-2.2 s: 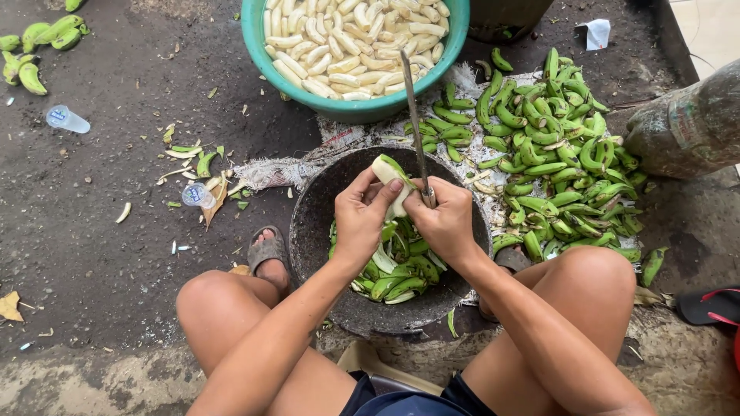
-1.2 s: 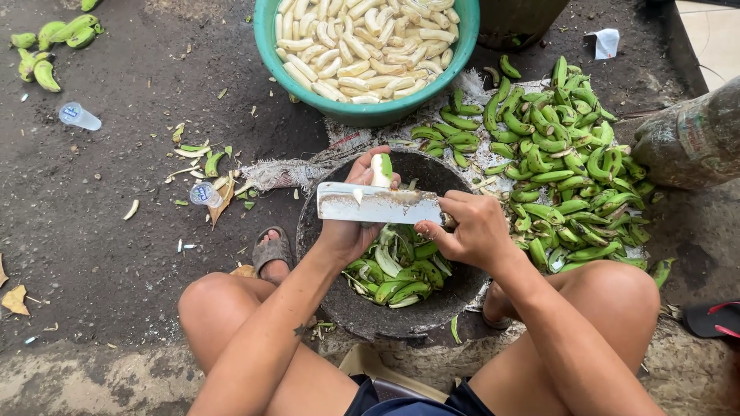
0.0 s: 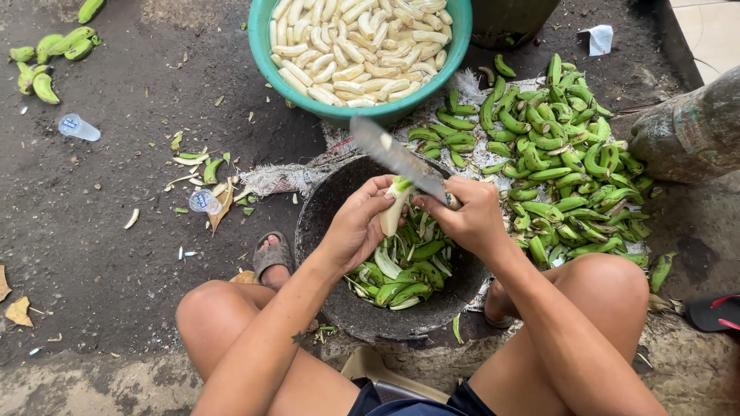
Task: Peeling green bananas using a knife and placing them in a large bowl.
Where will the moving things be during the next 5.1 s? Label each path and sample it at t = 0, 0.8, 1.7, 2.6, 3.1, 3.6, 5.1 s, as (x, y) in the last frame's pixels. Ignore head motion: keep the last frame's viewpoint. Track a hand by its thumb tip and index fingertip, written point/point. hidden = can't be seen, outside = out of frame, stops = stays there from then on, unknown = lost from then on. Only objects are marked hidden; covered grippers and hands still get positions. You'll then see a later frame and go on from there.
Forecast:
cleaver knife: (405, 164) (393, 205) (394, 207) (386, 194) (405, 169) (382, 199) (450, 137)
mostly peeled banana: (394, 206) (396, 213) (386, 190) (385, 202) (370, 203) (382, 203) (385, 213)
left hand: (392, 198)/(401, 180) (407, 234)/(408, 166) (400, 231)/(389, 153) (377, 191)/(390, 159) (355, 181)/(381, 158) (372, 191)/(382, 161) (377, 200)/(392, 199)
right hand: (416, 197)/(442, 210) (424, 220)/(455, 227) (428, 219)/(461, 227) (416, 217)/(453, 224) (445, 193)/(419, 222) (412, 223)/(448, 230) (481, 171)/(432, 211)

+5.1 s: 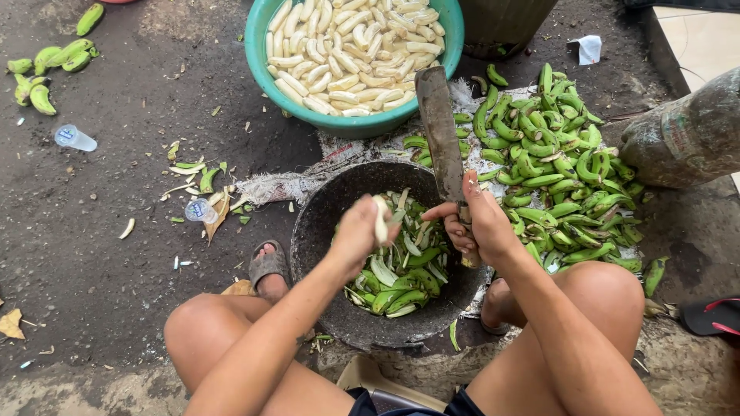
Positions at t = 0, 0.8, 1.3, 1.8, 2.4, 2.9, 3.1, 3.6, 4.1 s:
cleaver knife: (443, 144) (439, 145) (477, 126) (406, 203) (392, 214) (417, 162) (423, 194) (382, 226) (385, 237)
green banana: hidden hidden (414, 241) (384, 232) (400, 230) (374, 196) (391, 215) stops
left hand: (372, 207)/(387, 206) (396, 301)/(380, 297) (400, 257)/(405, 252) (406, 228)/(409, 189) (414, 243)/(417, 206) (376, 190)/(357, 181) (393, 234)/(396, 200) (410, 240)/(394, 169) (425, 253)/(403, 194)
right hand: (474, 177)/(426, 217) (471, 179)/(426, 217) (506, 167)/(445, 198) (435, 232)/(448, 244) (422, 222)/(452, 244) (451, 192)/(422, 229) (442, 202)/(425, 229) (412, 239)/(446, 244) (413, 245)/(447, 245)

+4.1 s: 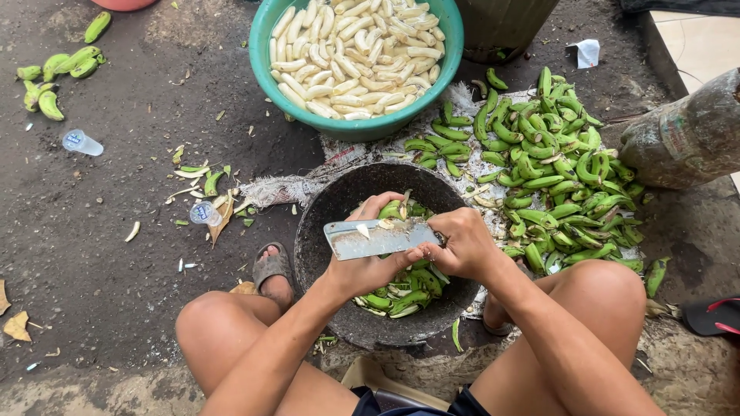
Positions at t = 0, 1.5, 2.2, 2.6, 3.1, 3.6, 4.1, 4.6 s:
cleaver knife: (386, 238) (381, 211) (377, 208) (380, 205) (384, 202) (385, 205) (387, 217) (380, 214)
green banana: (392, 217) (324, 197) (335, 196) (339, 197) (338, 195) (344, 184) (331, 191) (328, 193)
left hand: (425, 253)/(403, 196) (340, 193)/(326, 172) (331, 186)/(331, 170) (328, 188)/(336, 171) (314, 189)/(319, 169) (313, 172)/(337, 156) (348, 194)/(341, 169) (332, 191)/(338, 175)
right hand: (413, 246)/(447, 246) (412, 230)/(402, 267) (408, 225)/(407, 261) (420, 215)/(412, 254) (416, 216)/(401, 269) (421, 227)/(401, 270) (420, 236)/(405, 273) (406, 229)/(404, 263)

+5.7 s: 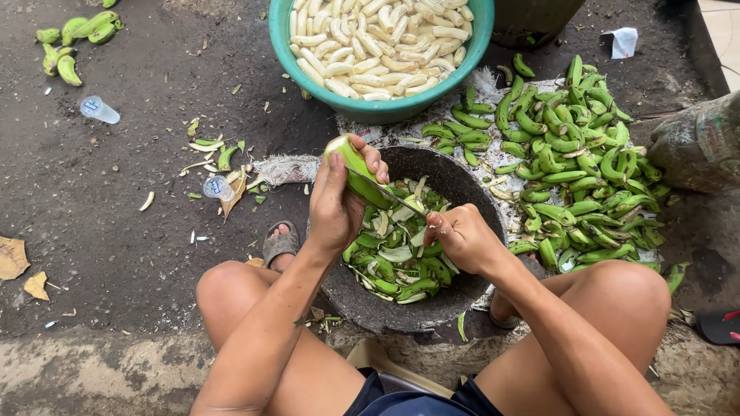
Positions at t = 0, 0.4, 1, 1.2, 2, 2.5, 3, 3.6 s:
cleaver knife: (400, 200) (402, 198) (404, 180) (443, 153) (447, 127) (427, 150) (403, 186) (398, 189)
green banana: (360, 173) (365, 172) (364, 171) (387, 184) (421, 201) (375, 171) (351, 163) (353, 172)
left hand: (334, 155)/(360, 143) (324, 146)/(352, 139) (330, 154)/(351, 137) (369, 159)/(386, 158) (413, 172)/(422, 163) (355, 146)/(376, 141) (375, 161)/(363, 149) (361, 165)/(359, 153)
right hand: (427, 212)/(424, 249) (420, 210)/(421, 246) (440, 201)/(410, 258) (415, 219)/(418, 219) (432, 190)/(435, 203) (455, 186)/(422, 213) (440, 209)/(417, 247) (427, 211)/(412, 243)

